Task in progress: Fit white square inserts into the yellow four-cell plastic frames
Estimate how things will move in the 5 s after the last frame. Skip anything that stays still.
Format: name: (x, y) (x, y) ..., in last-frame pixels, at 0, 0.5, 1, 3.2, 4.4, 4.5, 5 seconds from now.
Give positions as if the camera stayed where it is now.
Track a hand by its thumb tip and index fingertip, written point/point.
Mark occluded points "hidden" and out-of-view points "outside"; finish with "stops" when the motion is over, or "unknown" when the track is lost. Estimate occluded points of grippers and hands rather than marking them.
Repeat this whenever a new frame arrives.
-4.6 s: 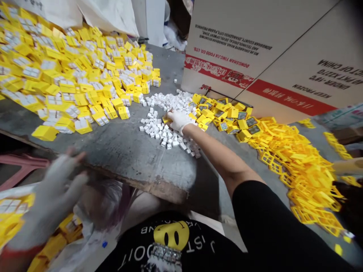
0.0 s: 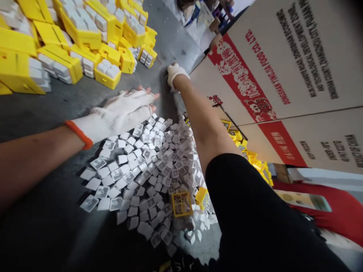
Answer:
yellow four-cell frame: (181, 204) (181, 204) (181, 204) (203, 201) outside outside outside
pile of white square inserts: (145, 174) (144, 172) (185, 173) stops
left hand: (150, 108)/(155, 98) (160, 137)/(162, 125) (93, 161)/(99, 132) (185, 223)/(195, 214) outside outside outside
right hand: (163, 88)/(167, 75) (176, 136)/(171, 125) (229, 208)/(227, 184) (206, 197)/(193, 187) outside outside (205, 243)/(202, 227)

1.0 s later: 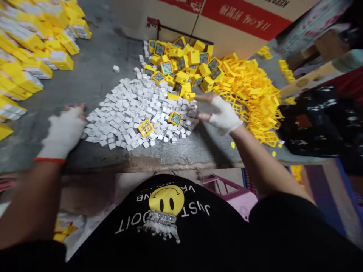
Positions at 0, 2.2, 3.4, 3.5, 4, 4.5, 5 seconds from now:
yellow four-cell frame: (146, 128) (166, 114) (171, 160) (172, 161) (166, 164) (170, 169) (157, 166)
white square insert: hidden hidden (186, 156) (181, 168) (170, 169) (165, 170) (160, 171)
white square insert: hidden hidden hidden hidden (184, 137) (171, 149) (154, 165)
left hand: (81, 113)/(85, 105) (123, 114)/(128, 108) (176, 169)/(169, 153) (179, 170)/(171, 155) (170, 170)/(160, 159) (170, 169)/(167, 164) (153, 164)/(152, 161)
right hand: (193, 114)/(190, 98) (173, 115)/(166, 115) (185, 154)/(184, 153) (182, 166)/(185, 166) (185, 144)/(181, 136) (169, 171)/(165, 169) (169, 137)/(166, 135)

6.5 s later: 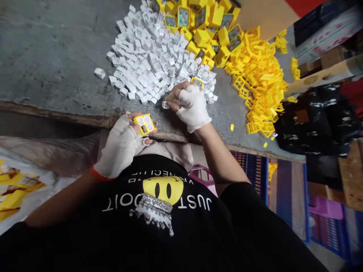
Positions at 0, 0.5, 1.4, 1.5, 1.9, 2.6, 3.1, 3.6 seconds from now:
yellow four-cell frame: (145, 124) (151, 121) (138, 116) (136, 118) (128, 124) (149, 125) (176, 125) (182, 129)
yellow box-shaped housing: (197, 82) (197, 82) (197, 82) (197, 82) (197, 82) (193, 75) (210, 118) (197, 124)
white square insert: (166, 105) (159, 118) hidden hidden hidden hidden hidden hidden
left hand: (144, 120)/(140, 117) (158, 128)/(143, 113) (146, 118)/(131, 108) (144, 120)/(129, 108) (134, 122)/(125, 113) (149, 121)/(145, 115) (176, 119)/(177, 118) (184, 123)/(181, 116)
right hand: (168, 102)/(164, 101) (160, 116)/(160, 117) (179, 141)/(174, 134) (174, 148)/(168, 144) (153, 149)/(151, 146) (193, 79)/(189, 66) (213, 125)/(214, 109) (189, 134)/(188, 107)

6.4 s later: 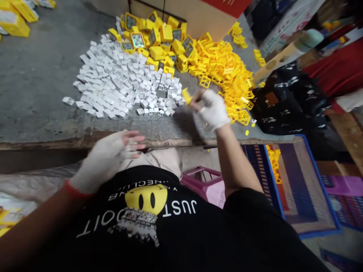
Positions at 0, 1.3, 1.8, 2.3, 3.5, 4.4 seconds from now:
yellow four-cell frame: (187, 96) (136, 141) (125, 137) (126, 140) (130, 143) (123, 137)
white square insert: hidden (133, 137) (121, 135) (120, 137) (125, 139) (118, 135)
right hand: (190, 107)/(186, 106) (146, 127)/(140, 125) unknown

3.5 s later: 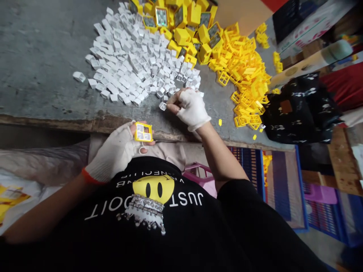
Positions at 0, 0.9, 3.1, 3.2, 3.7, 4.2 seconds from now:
yellow four-cell frame: (144, 132) (137, 125) (146, 117) (147, 117) (163, 125) (158, 129)
yellow box-shaped housing: hidden hidden (201, 53) (204, 68) (206, 110) (169, 127)
white square insert: (140, 128) (132, 122) (143, 112) (144, 112) (161, 121) hidden
white square insert: (140, 135) (134, 129) (142, 120) (143, 121) (159, 128) hidden
left hand: (142, 123)/(144, 124) (137, 117)/(138, 117) (149, 111)/(148, 110) (150, 111)/(149, 110) (166, 116)/(166, 115) (164, 120)/(165, 118)
right hand: (163, 106)/(166, 107) (154, 107)/(152, 101) (206, 59)/(203, 55) (209, 71)/(207, 68) (205, 117)/(206, 102) (162, 139)/(157, 113)

